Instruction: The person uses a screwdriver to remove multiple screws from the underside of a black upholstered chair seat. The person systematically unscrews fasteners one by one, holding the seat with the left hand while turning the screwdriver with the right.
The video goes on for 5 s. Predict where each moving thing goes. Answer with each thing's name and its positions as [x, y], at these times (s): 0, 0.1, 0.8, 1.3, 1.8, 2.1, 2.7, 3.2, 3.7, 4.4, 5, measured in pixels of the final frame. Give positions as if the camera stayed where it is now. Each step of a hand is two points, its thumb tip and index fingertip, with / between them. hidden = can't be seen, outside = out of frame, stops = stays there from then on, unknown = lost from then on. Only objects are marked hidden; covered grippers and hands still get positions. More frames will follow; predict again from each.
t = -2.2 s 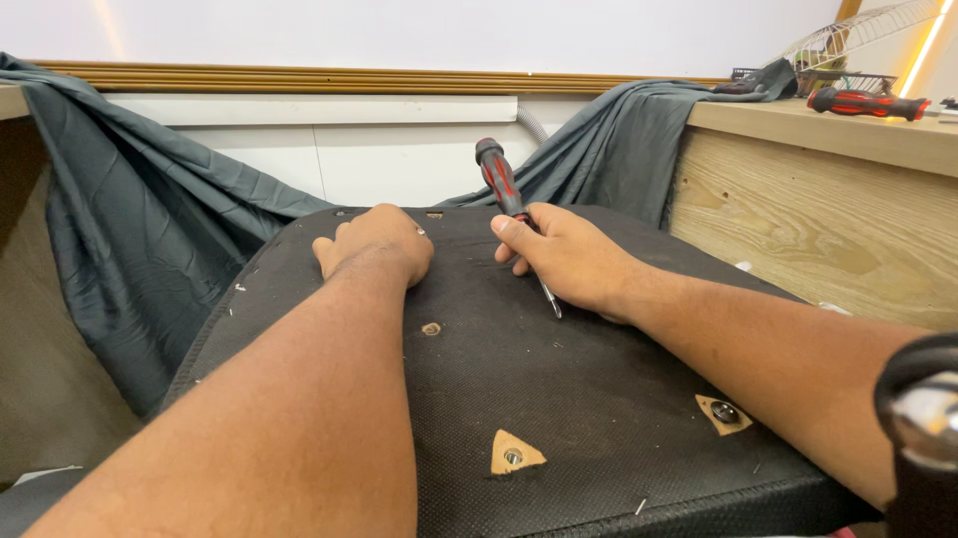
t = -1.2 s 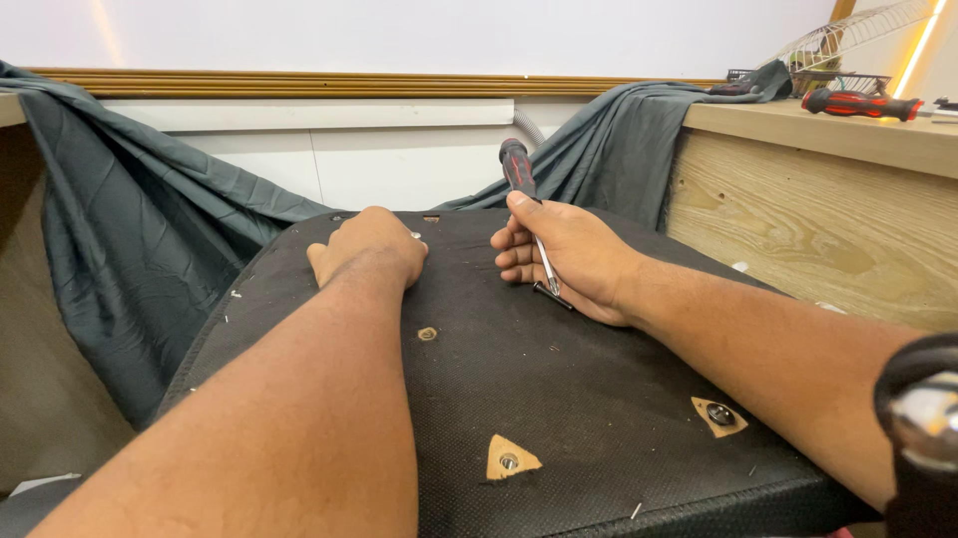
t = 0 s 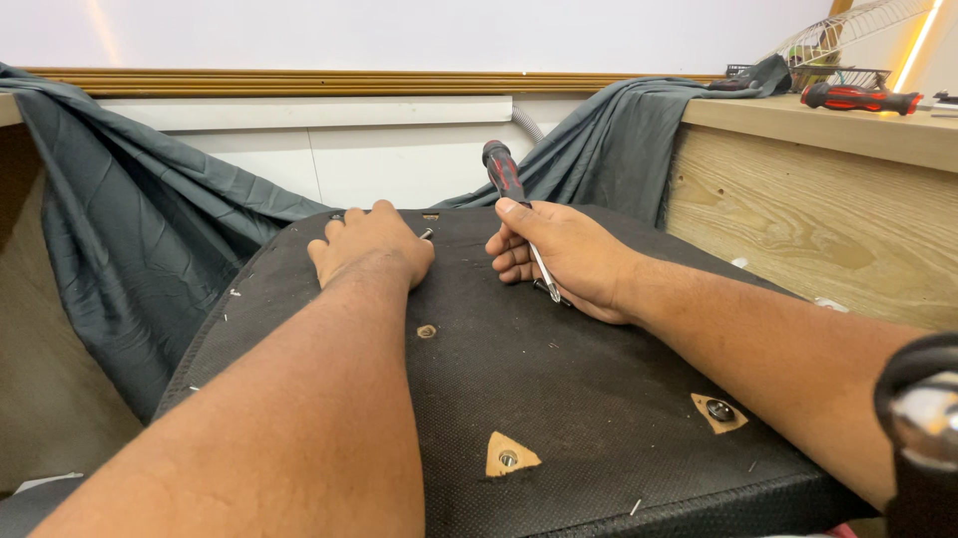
red and black screwdriver: [516, 206] [518, 205] [550, 207] [549, 208] [528, 204] [518, 201] [494, 148] [456, 186] [477, 175] [477, 170] [458, 183]
long black screw: [552, 293] [552, 293] hidden hidden [444, 311] [415, 307] [424, 327] stops
long silver screw: [425, 235] [431, 231] hidden hidden hidden hidden [384, 315] [413, 298] [415, 283] hidden hidden
left hand: [420, 246]/[386, 225] [420, 248]/[429, 220] [563, 310]/[534, 286] [502, 278]/[491, 279] [451, 293]/[441, 283] [431, 295]/[431, 280] [391, 277]/[420, 267] [405, 260]/[394, 248] [407, 263]/[381, 255] [412, 260]/[388, 257] [404, 273]/[393, 266]
right hand: [505, 198]/[496, 245] [506, 197]/[497, 242] [542, 184]/[533, 216] [539, 187]/[532, 217] [516, 192]/[510, 226] [509, 184]/[501, 222] [467, 151]/[456, 183] [431, 210]/[425, 220] [450, 190]/[441, 197] [450, 192]/[442, 196] [422, 269]/[391, 224]

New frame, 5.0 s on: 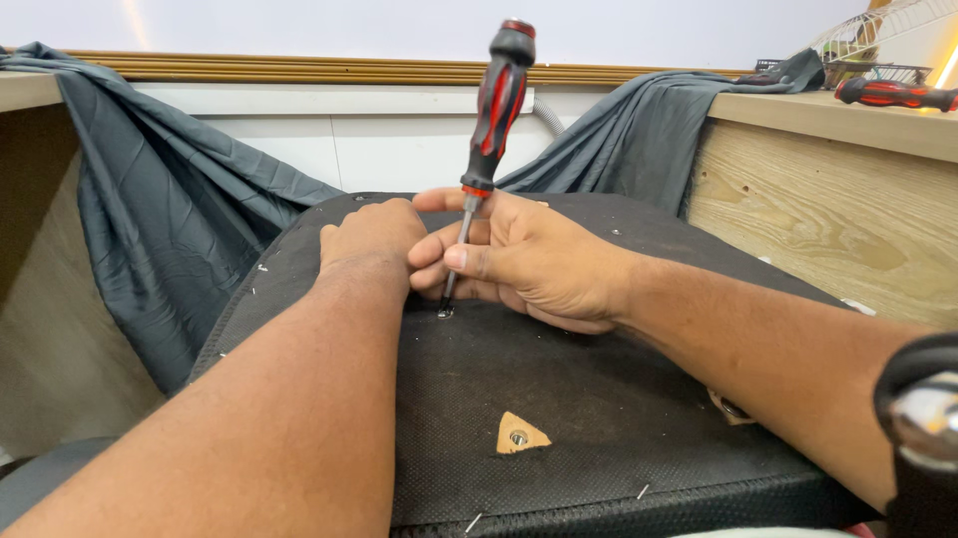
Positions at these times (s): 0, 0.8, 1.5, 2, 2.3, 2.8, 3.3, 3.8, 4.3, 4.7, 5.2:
red and black screwdriver: [482, 167] [431, 155] [435, 160] [438, 158] [442, 158] [451, 162] [450, 165] [455, 162] [442, 162] [452, 166] [441, 158]
right hand: [443, 250]/[415, 207] [427, 254]/[414, 246] [432, 260]/[420, 238] [431, 263]/[431, 246] [441, 247]/[419, 237] [442, 244]/[421, 231] [439, 262]/[433, 245] stops

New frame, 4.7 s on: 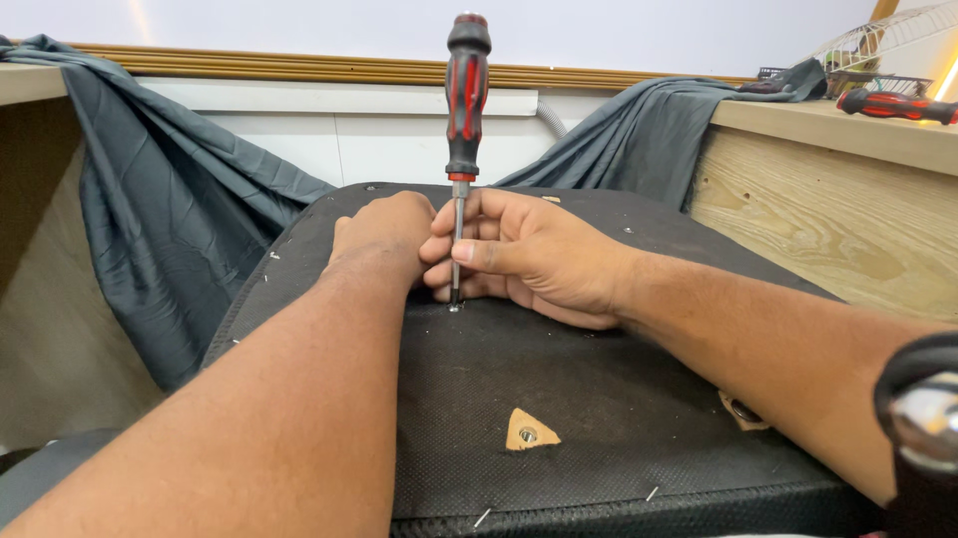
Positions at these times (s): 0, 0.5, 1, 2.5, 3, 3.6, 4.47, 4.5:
red and black screwdriver: [463, 161] [452, 154] [456, 154] [457, 165] [462, 161] [453, 158] [403, 191] [409, 183]
right hand: [453, 246]/[434, 231] [443, 247]/[435, 237] [443, 243]/[429, 234] [449, 252]/[430, 240] [453, 248]/[437, 245] [449, 245]/[427, 240] [461, 229]/[443, 243] [462, 225]/[443, 246]

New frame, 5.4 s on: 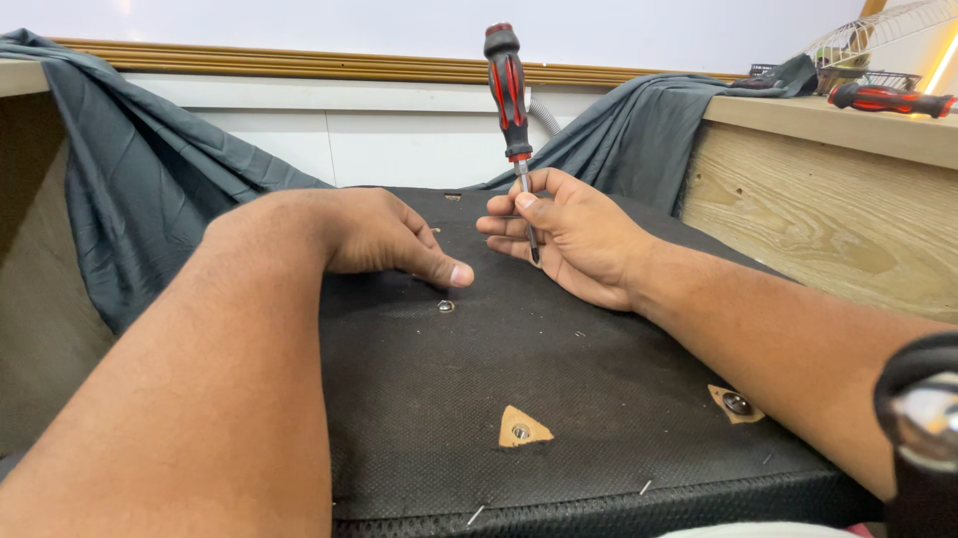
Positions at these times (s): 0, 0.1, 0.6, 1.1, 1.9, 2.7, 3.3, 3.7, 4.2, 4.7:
red and black screwdriver: [518, 145] [520, 146] [533, 142] [497, 125] [464, 104] [437, 109] [460, 112] [493, 120] [499, 162] [477, 195]
left hand: [465, 285]/[432, 278] [452, 303]/[437, 292] [435, 206]/[425, 214] [425, 199]/[422, 204] [428, 214]/[417, 206] [433, 218]/[421, 223] [431, 224]/[423, 220] [429, 220]/[434, 218] [436, 220]/[427, 210] [422, 224]/[420, 220]
right hand: [519, 191]/[507, 193] [521, 188]/[509, 193] [518, 188]/[504, 192] [467, 172]/[455, 174] [447, 154]/[436, 152] [429, 158]/[421, 161] [432, 163]/[432, 159] [458, 160]/[454, 155] [502, 182]/[482, 193] [496, 201]/[482, 222]

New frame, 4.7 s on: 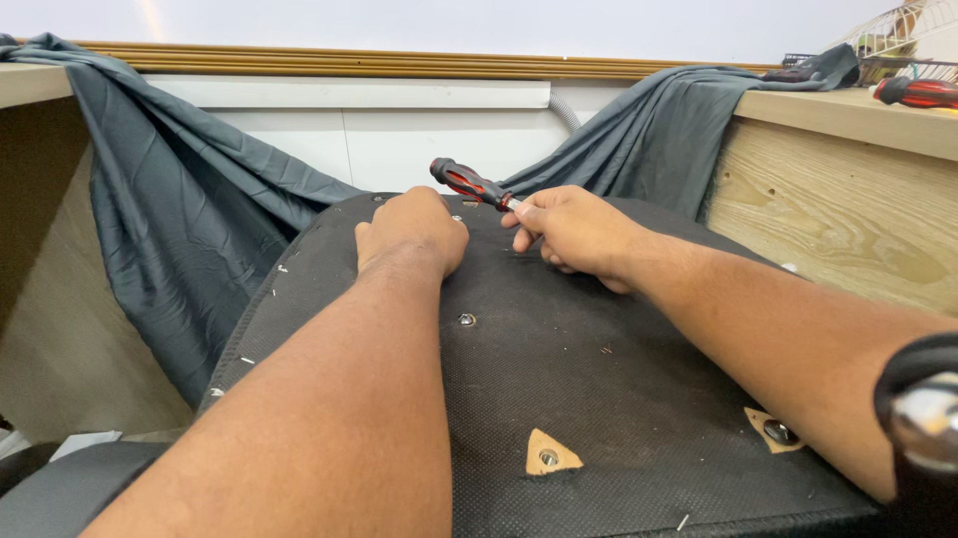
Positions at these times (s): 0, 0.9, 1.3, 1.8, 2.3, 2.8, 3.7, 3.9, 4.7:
red and black screwdriver: [501, 200] [494, 118] [415, 105] [449, 114] [438, 112] [448, 109] [464, 107] [459, 101] [536, 105]
long silver screw: [457, 220] [455, 223] [454, 225] hidden hidden hidden [452, 219] [460, 218] [475, 204]
left hand: [445, 231]/[443, 226] [497, 186]/[495, 185] [436, 171]/[444, 170] [451, 180]/[461, 180] [449, 176]/[460, 183] [445, 181]/[457, 180] [456, 236]/[441, 223] [452, 232]/[442, 227] [477, 213]/[460, 202]
right hand: [521, 207]/[506, 228] [516, 164]/[490, 163] [528, 164]/[504, 188] [529, 164]/[506, 187] [524, 167]/[500, 191] [483, 178]/[463, 168] [453, 157]/[438, 144] [451, 155]/[444, 147] [484, 158]/[489, 146]

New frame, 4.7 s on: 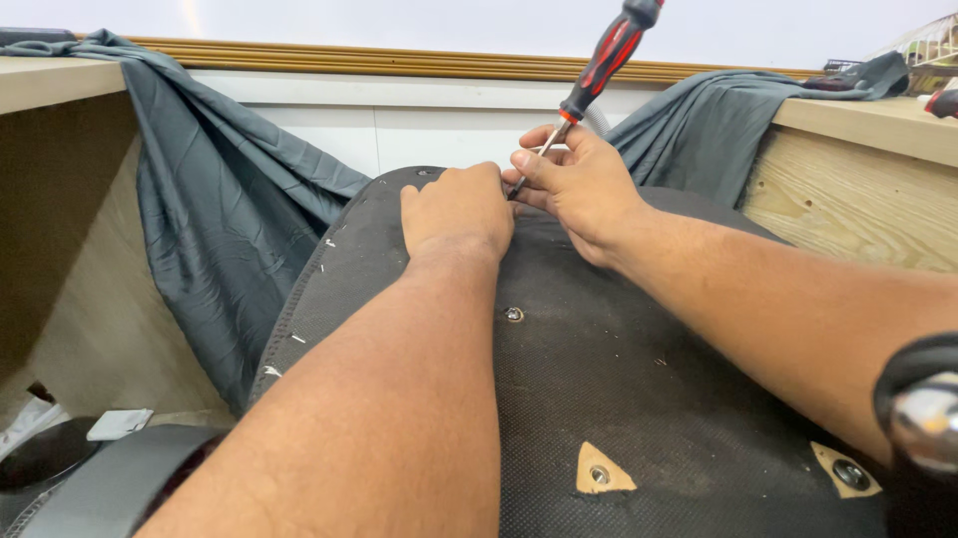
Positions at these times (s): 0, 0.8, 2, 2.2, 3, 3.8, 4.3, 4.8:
red and black screwdriver: [576, 103] [592, 150] [600, 160] [606, 160] [602, 162] [593, 165] [609, 146] [532, 107]
left hand: [510, 210]/[494, 198] [520, 209]/[493, 203] [494, 238]/[504, 208] [497, 235]/[490, 204] [511, 219]/[497, 194] [518, 217]/[500, 198] [588, 209]/[573, 190] [513, 173]/[513, 172]
right hand: [521, 155]/[526, 143] [587, 195]/[563, 196] [594, 203]/[577, 206] [596, 207]/[581, 206] [609, 172]/[596, 209] [605, 181]/[592, 213] [595, 176]/[574, 179] [568, 197]/[549, 194]

